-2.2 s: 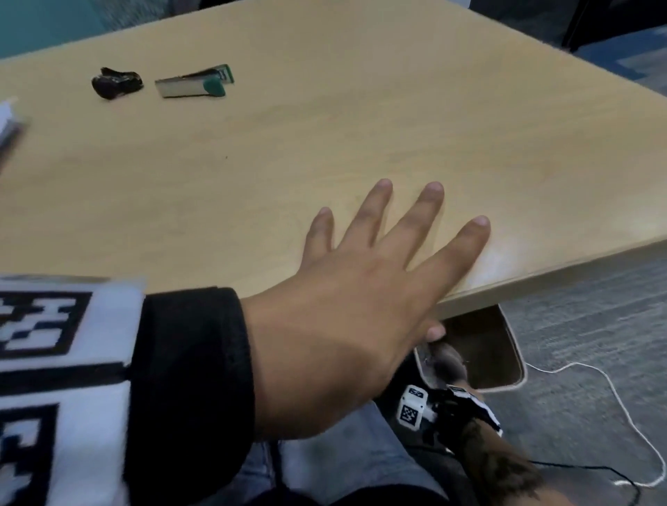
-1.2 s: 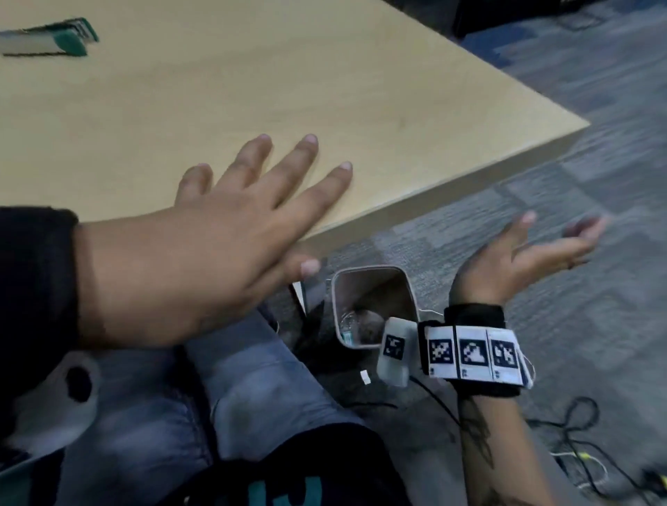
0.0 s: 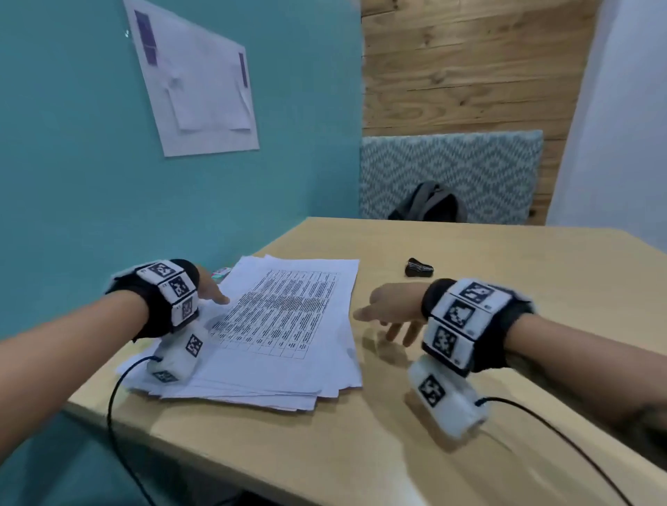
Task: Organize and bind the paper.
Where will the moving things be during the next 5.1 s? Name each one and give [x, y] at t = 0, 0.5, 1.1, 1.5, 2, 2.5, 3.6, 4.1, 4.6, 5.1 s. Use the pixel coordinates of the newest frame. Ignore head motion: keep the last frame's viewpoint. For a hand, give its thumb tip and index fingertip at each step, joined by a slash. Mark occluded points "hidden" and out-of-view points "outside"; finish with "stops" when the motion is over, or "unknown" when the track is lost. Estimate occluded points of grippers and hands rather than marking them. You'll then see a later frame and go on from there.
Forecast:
printed paper set with unlabeled top sheet: [273, 321] [266, 325] [347, 329] [427, 348] [511, 165] [549, 195] [566, 197] [559, 190] [564, 157] [562, 202]
left hand: [229, 296]/[202, 293] [231, 310]/[201, 310] [315, 297]/[283, 298] [376, 304]/[365, 314] [420, 188]/[411, 158] [465, 80]/[441, 96] [493, 18]/[486, 24] outside [503, 58]/[491, 68] [474, 8]/outside
right hand: [353, 314]/[374, 321] [315, 312]/[327, 318] [403, 316]/[412, 316] [477, 345]/[477, 348] [552, 209]/[584, 180] [601, 170]/[585, 146] outside [635, 104]/[625, 75] [630, 53]/[633, 56] [661, 40]/outside

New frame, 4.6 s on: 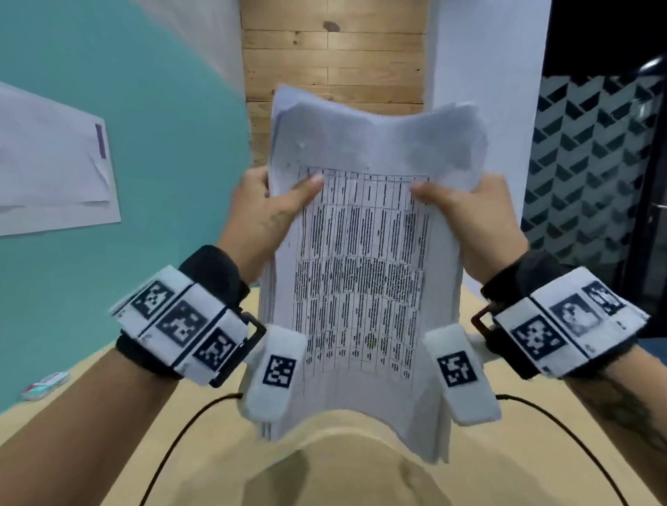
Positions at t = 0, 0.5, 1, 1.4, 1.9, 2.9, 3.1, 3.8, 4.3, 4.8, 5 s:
green and silver stapler: hidden hidden hidden hidden hidden hidden hidden [366, 363] [413, 356] [424, 360] [416, 410]
printed paper set with unlabeled top sheet: [365, 273] [366, 314] [369, 312] [377, 289] [371, 310] [348, 350] [319, 416] [278, 439] [317, 435] [392, 430] [388, 439]
left hand: [326, 183]/[321, 186] [294, 146]/[299, 136] [315, 168]/[302, 171] [334, 135]/[328, 122] [321, 171]/[283, 141] [314, 342]/[310, 343] [270, 422]/[274, 429] [229, 453]/[232, 457] [269, 432]/[267, 436] [357, 415]/[336, 417] [360, 417]/[332, 419]
right hand: [408, 187]/[412, 188] [426, 180]/[433, 131] [437, 187]/[455, 157] [442, 167]/[454, 115] [439, 192]/[441, 142] [449, 400]/[417, 378] [418, 459]/[391, 457] [359, 367]/[365, 341] [408, 363]/[416, 368] [430, 371]/[444, 364] [419, 434]/[424, 434]

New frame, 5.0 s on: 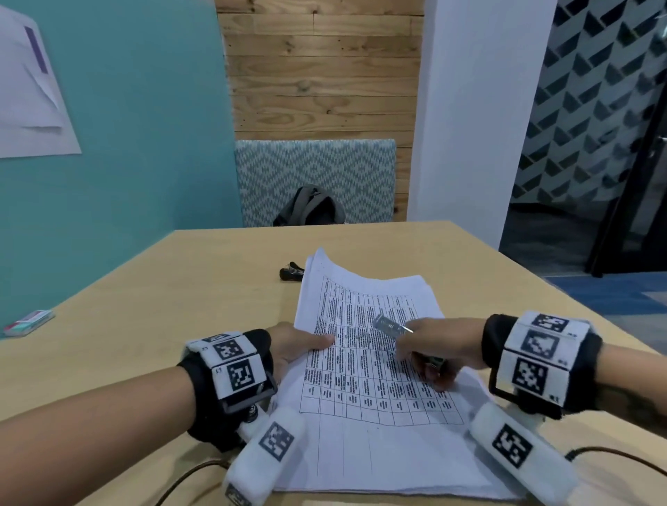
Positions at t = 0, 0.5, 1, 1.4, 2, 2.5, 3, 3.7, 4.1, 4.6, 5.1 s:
green and silver stapler: [401, 333] [394, 338] [394, 338] [458, 305] [522, 126] [514, 177] outside outside outside [568, 63] [507, 181]
printed paper set with unlabeled top sheet: [373, 360] [370, 362] [371, 356] [388, 355] [398, 185] [400, 230] [395, 204] [401, 197] [413, 200] [395, 198] [391, 218]
left hand: [346, 342]/[320, 345] [322, 333]/[300, 323] [335, 305]/[311, 317] [344, 332]/[334, 330] [346, 176]/[346, 168] [324, 76]/[327, 103] [338, 33]/[340, 49] [343, 32]/[351, 14] [354, 36]/[370, 23] [321, 19]/[319, 24] [309, 18]/[293, 18]
right hand: [403, 354]/[408, 354] [396, 360]/[404, 356] [394, 361]/[402, 358] [453, 321]/[457, 322] [489, 154]/[509, 155] [481, 196]/[503, 207] outside outside outside [521, 24]/outside [469, 162]/[452, 179]

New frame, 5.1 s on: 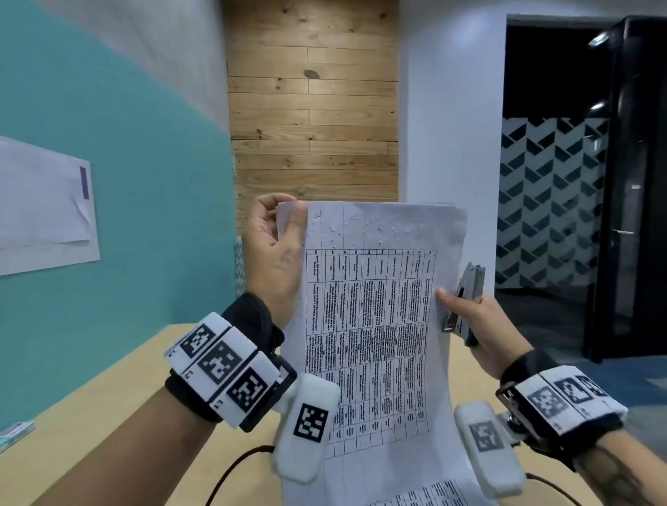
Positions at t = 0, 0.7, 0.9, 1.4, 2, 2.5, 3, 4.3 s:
green and silver stapler: [466, 300] [430, 318] [400, 375] [399, 470] [396, 482] [397, 485] [398, 486] [501, 294]
printed paper set with unlabeled top sheet: [370, 344] [285, 330] [196, 396] [138, 498] outside stops
printed paper set marked with bold I.T: [422, 495] [422, 495] [422, 495] [422, 495] [422, 495] [422, 495] [379, 471] [403, 317]
left hand: [306, 197]/[295, 199] [225, 292]/[230, 291] [143, 366]/[147, 376] [93, 471]/[64, 481] [308, 426]/[309, 421] [317, 420]/[310, 436] [328, 406]/[314, 413] [345, 277]/[354, 268]
right hand: [432, 289]/[424, 294] [392, 313]/[390, 321] [387, 402]/[395, 408] [411, 497]/[419, 485] [409, 488]/[427, 484] [410, 492]/[428, 486] [410, 491]/[428, 483] [460, 292]/[449, 286]

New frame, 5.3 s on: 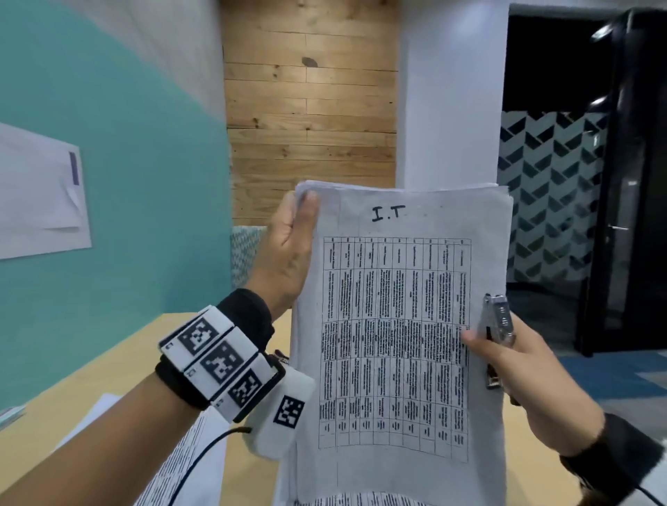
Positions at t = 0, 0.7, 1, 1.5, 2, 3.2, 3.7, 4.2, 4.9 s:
green and silver stapler: [499, 332] [440, 110] [379, 114] [353, 124] [380, 125] [493, 317] [402, 356] [245, 435] [263, 440]
printed paper set marked with bold I.T: [396, 339] [400, 349] [406, 352] [415, 355] [415, 346] [394, 328] [286, 357] [112, 478] outside
left hand: [325, 181]/[331, 193] [329, 190]/[329, 216] [336, 191]/[339, 206] [336, 196]/[334, 208] [354, 192]/[347, 201] [325, 319]/[329, 298] [233, 328]/[245, 330] [53, 455]/[45, 462] [118, 434]/[95, 433]
right hand: [457, 329]/[453, 323] [408, 55]/[404, 115] [345, 65]/[343, 148] [308, 97]/[350, 173] [340, 108]/[360, 165] [454, 295]/[454, 306] [374, 363]/[390, 369] [211, 457]/[218, 462] [233, 452]/[250, 455]

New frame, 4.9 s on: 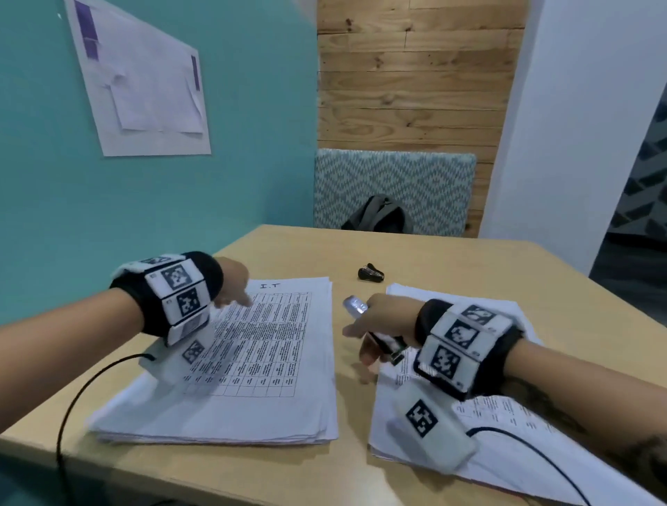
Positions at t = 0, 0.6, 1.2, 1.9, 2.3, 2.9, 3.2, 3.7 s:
green and silver stapler: [373, 328] [550, 339] [559, 348] [598, 270] [649, 254] outside outside [625, 152]
printed paper set marked with bold I.T: [255, 349] [260, 327] stops
printed paper set marked with thin IT: [479, 391] [479, 391] [496, 363] [524, 280] [658, 202] outside outside [633, 207]
left hand: [255, 302]/[237, 300] [406, 325]/[387, 332] unknown
right hand: [347, 332]/[362, 337] [538, 351]/[561, 353] [527, 336]/[545, 343] [563, 275]/[564, 269] [604, 247]/[619, 244] [616, 257]/[618, 262] [615, 256]/[627, 266] [660, 59]/[623, 95]

